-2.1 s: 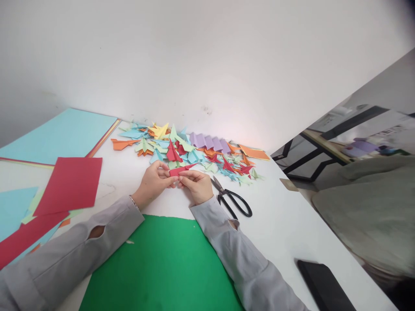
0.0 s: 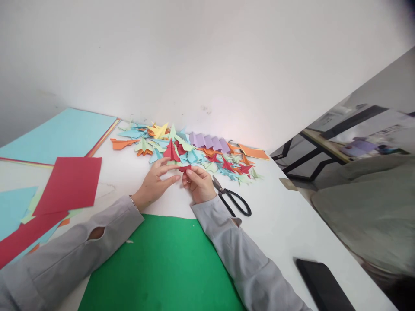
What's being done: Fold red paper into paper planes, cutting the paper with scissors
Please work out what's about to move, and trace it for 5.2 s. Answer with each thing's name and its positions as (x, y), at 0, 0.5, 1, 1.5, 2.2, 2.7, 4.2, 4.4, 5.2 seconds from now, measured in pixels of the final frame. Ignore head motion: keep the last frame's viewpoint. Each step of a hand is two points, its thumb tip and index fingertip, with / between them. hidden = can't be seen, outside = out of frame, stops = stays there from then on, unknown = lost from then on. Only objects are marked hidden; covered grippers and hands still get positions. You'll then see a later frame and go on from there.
red paper plane: (185, 169) (193, 173) (185, 167) (177, 171) stops
left hand: (179, 177)/(180, 167) (183, 179)/(179, 162) (179, 177)/(173, 154) (171, 164)/(159, 151) (172, 168)/(173, 161) (176, 170)/(174, 164) (177, 173)/(174, 165) stops
right hand: (187, 170)/(187, 170) (200, 163)/(201, 170) (192, 167)/(195, 171) (178, 176)/(180, 180) (178, 176)/(180, 166) (175, 178)/(177, 173) (176, 173)/(177, 174) stops

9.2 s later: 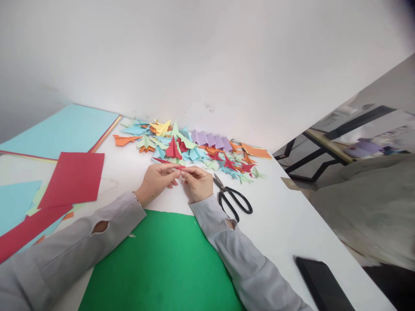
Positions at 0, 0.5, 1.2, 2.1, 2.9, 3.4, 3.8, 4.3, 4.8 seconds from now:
red paper plane: (178, 168) (180, 169) (180, 170) (181, 171) (179, 167) (183, 163) (189, 164) (194, 166) (193, 169)
left hand: (182, 173)/(182, 167) (180, 171)/(182, 171) (176, 172)/(181, 172) (174, 171)/(180, 175) (168, 157)/(164, 156) (171, 159)/(168, 161) (180, 167)/(178, 167) (183, 174)/(181, 173) (183, 169)/(179, 182)
right hand: (181, 171)/(181, 171) (179, 172)/(181, 169) (179, 173)/(178, 169) (178, 171)/(179, 170) (188, 170)/(190, 167) (197, 160)/(197, 165) (183, 167)/(181, 170) (187, 169)/(187, 169) (183, 174)/(184, 172)

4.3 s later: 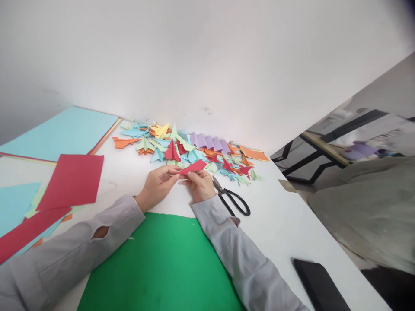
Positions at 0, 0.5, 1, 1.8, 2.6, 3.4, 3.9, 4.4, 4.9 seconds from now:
red paper plane: (193, 168) (192, 172) (191, 174) (197, 176) (197, 180) (185, 190) (175, 193) stops
left hand: (181, 176)/(180, 175) (182, 171)/(178, 184) (184, 177)/(181, 187) (188, 192)/(186, 202) (182, 175)/(177, 183) (175, 165)/(177, 171) (179, 180)/(179, 184) (181, 180)/(181, 181) (179, 176)/(174, 183)
right hand: (186, 171)/(185, 171) (182, 176)/(183, 174) (181, 182)/(183, 181) (190, 184)/(192, 181) (194, 185)/(197, 186) (187, 194)/(183, 191) (179, 198)/(174, 196) stops

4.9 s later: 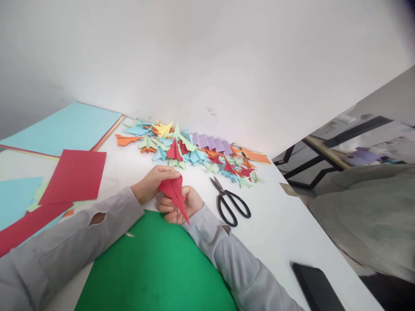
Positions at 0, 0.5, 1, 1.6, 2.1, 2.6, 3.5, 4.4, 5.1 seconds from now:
red paper plane: (176, 192) (177, 191) (194, 174) (196, 166) (191, 163) (193, 166) (192, 160) (191, 166) (191, 169)
left hand: (181, 175)/(175, 182) (182, 170)/(178, 179) (180, 164)/(176, 168) (188, 178)/(183, 186) (187, 174)/(180, 184) (187, 175)/(180, 185) (180, 167)/(177, 171) (176, 165)/(171, 170) (180, 173)/(179, 173)
right hand: (179, 196)/(175, 195) (178, 195)/(176, 195) (191, 178)/(193, 178) (190, 173)/(192, 171) (184, 171)/(188, 170) (180, 171)/(179, 175) unknown

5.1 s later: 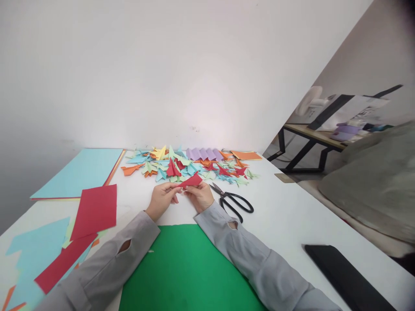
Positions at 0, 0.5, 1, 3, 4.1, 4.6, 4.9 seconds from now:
red paper plane: (190, 182) (184, 181) (170, 170) stops
square red paper sheet: (96, 210) (96, 210) (96, 210) (98, 210) (177, 206) (173, 195) (176, 191)
left hand: (182, 188)/(181, 188) (170, 178)/(171, 183) (179, 190)/(179, 197) (96, 200)/(80, 183) (171, 192)/(171, 186) (160, 184)/(164, 184) (159, 183)/(163, 188)
right hand: (184, 186)/(186, 183) (179, 182)/(181, 177) (172, 171)/(173, 165) (187, 197)/(184, 198) (185, 193)/(188, 179) (185, 198)/(186, 192) (191, 190)/(194, 188)

